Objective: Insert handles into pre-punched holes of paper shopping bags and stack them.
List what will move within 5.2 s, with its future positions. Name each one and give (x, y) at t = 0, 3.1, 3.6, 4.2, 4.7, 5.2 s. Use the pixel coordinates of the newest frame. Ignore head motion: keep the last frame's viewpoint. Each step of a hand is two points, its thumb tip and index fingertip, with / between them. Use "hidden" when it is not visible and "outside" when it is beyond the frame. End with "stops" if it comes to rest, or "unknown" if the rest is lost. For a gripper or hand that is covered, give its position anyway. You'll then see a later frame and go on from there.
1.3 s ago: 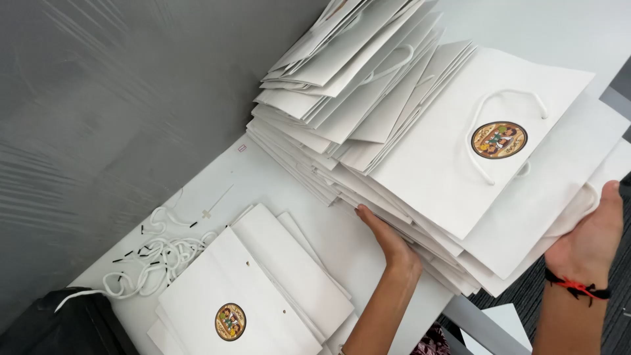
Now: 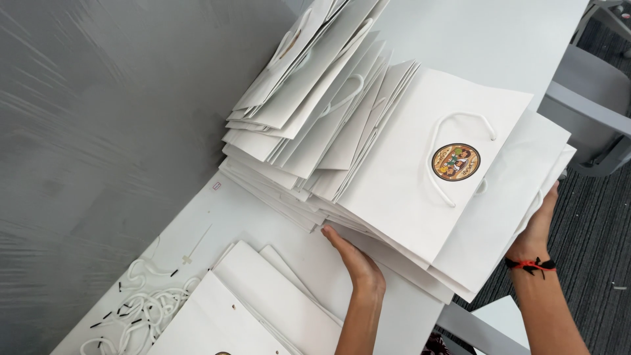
stack of white paper bags with handles: (449, 182) (440, 191) (295, 310) stops
white cord handle with black tips: hidden hidden hidden hidden (185, 299) outside
left hand: (329, 226)/(326, 232) (345, 233)/(340, 241) (319, 228)/(300, 218) (326, 299)/(290, 276) (306, 331)/(250, 335) outside

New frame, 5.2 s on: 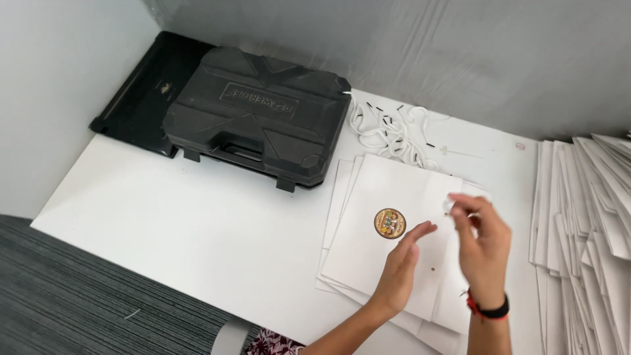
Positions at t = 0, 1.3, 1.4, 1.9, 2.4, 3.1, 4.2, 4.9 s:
white cord handle with black tips: (449, 206) (380, 221) (381, 220) (381, 221) (378, 225) (376, 225) (413, 219) (405, 220)
left hand: (421, 246)/(430, 228) (432, 213)/(434, 210) (435, 212)/(436, 209) (434, 211)/(435, 209) (429, 210)/(430, 209) (431, 214)/(430, 216) (403, 240)/(421, 229) (425, 269)/(424, 265)
right hand: (454, 208)/(450, 197) (459, 237)/(457, 228) (455, 233)/(452, 223) (453, 227)/(451, 210) (439, 228)/(441, 212) (437, 227)/(441, 211) (436, 263)/(441, 255) (451, 271)/(451, 261)

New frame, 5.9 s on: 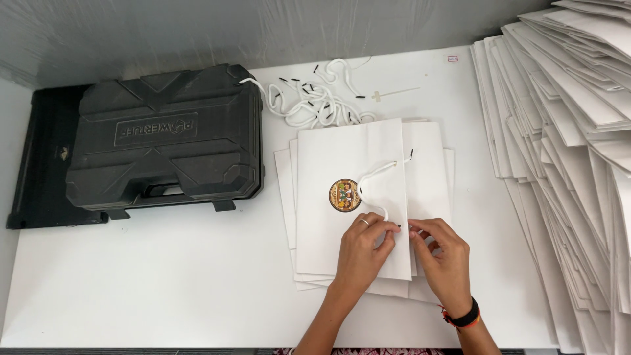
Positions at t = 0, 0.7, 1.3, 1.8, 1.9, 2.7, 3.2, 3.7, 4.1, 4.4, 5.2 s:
white paper bag with round logo: (370, 200) (368, 201) (375, 204) (369, 209) (369, 209) (376, 207) (375, 205) (373, 212) (370, 216) (365, 218) (371, 216)
white cord handle with black tips: (360, 190) (354, 186) (354, 181) (330, 208) (337, 210) (349, 185) (334, 183) stops
white cord handle with black tips: hidden hidden hidden hidden hidden hidden hidden hidden (312, 130) (305, 134) (386, 194)
left hand: (391, 233)/(394, 229) (393, 228)/(391, 223) (388, 221)/(384, 221) (322, 208)/(329, 202) (322, 208)/(335, 201) (387, 218)/(364, 190) (376, 213)/(359, 172) (368, 211)/(365, 181) (369, 222)/(369, 194) (356, 224)/(368, 202) (367, 223)/(370, 206)
right hand: (413, 233)/(407, 221) (407, 235)/(409, 211) (401, 242)/(404, 203) (416, 224)/(424, 203) (401, 223)/(410, 204) (401, 212)/(404, 196) (374, 202)/(372, 179) (363, 144)/(358, 128) (331, 141)/(318, 142) (323, 139)/(310, 136) (430, 180)/(423, 169)

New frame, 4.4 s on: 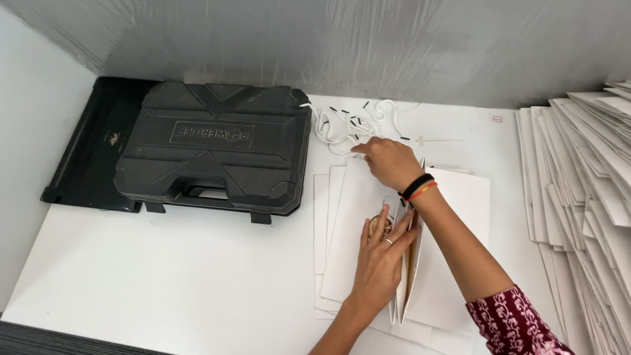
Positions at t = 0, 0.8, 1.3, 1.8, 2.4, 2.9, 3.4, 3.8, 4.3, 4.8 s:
white paper bag with round logo: (406, 242) (410, 241) (415, 237) stops
white cord handle with black tips: (353, 150) (430, 222) (446, 205) (452, 228) (453, 234) (447, 246) (428, 257) (446, 267) (453, 257) (447, 239)
left hand: (396, 246)/(412, 227) (406, 248)/(411, 231) (431, 263)/(424, 239) (424, 276)/(430, 239) (428, 279)/(424, 252) (424, 261)/(414, 264) (413, 244)/(408, 243) (420, 243)/(427, 213) (419, 243)/(431, 216) (421, 248)/(432, 227)
right hand: (370, 158)/(357, 153) (475, 218)/(470, 206) (432, 229)/(433, 211) (439, 264)/(436, 257) (436, 269)/(430, 264) (443, 233)/(438, 218) (434, 222)/(435, 218) (438, 207)/(440, 204) (440, 200)/(439, 196) (434, 202)/(435, 186)

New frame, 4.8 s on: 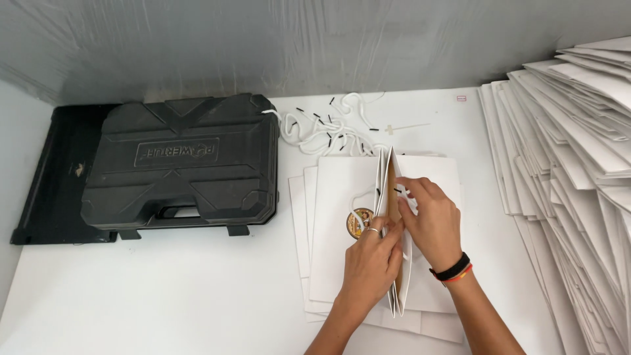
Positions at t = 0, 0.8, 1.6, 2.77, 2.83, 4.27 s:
white paper bag with round logo: (388, 232) (385, 232) (392, 232) outside outside hidden
white cord handle with black tips: (353, 209) (353, 209) (353, 209) outside outside hidden
white cord handle with black tips: (419, 232) (431, 227) (463, 223) outside outside hidden
white paper bag with round logo: hidden hidden hidden (377, 224) (377, 224) (375, 239)
left hand: (396, 245)/(404, 222) (400, 245)/(406, 219) (426, 262)/(416, 221) (405, 280)/(397, 237) (405, 279)/(397, 237) (428, 296)/(398, 240)
right hand: (401, 197)/(400, 180) (410, 225)/(412, 192) (461, 226)/(464, 222) (433, 282)/(402, 251) (447, 291)/(417, 258) (374, 151)/(366, 146)

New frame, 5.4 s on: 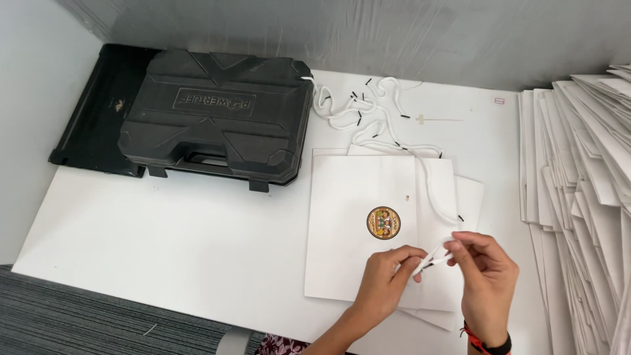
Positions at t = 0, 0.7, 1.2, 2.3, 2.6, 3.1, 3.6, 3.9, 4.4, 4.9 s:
white cord handle with black tips: (436, 256) (461, 240) (425, 230) (405, 248) (406, 247) (406, 246) (398, 248) (398, 249) (392, 240) (379, 237)
left hand: (417, 259)/(428, 260) (344, 215)/(354, 218) (330, 209)/(320, 215) (403, 195)/(402, 193) (407, 197)/(406, 195) (406, 195)/(406, 193) (410, 198)/(408, 194) (411, 199)/(407, 191) (396, 242)/(397, 228) (373, 271)/(383, 267)
right hand: (453, 243)/(454, 233) (586, 264)/(590, 264) (524, 252)/(534, 259) (423, 206)/(422, 196) (422, 209)/(422, 192) (422, 219)/(422, 190) (419, 202)/(416, 189) (419, 200)/(417, 192) (426, 196)/(429, 182) (421, 260)/(420, 248)

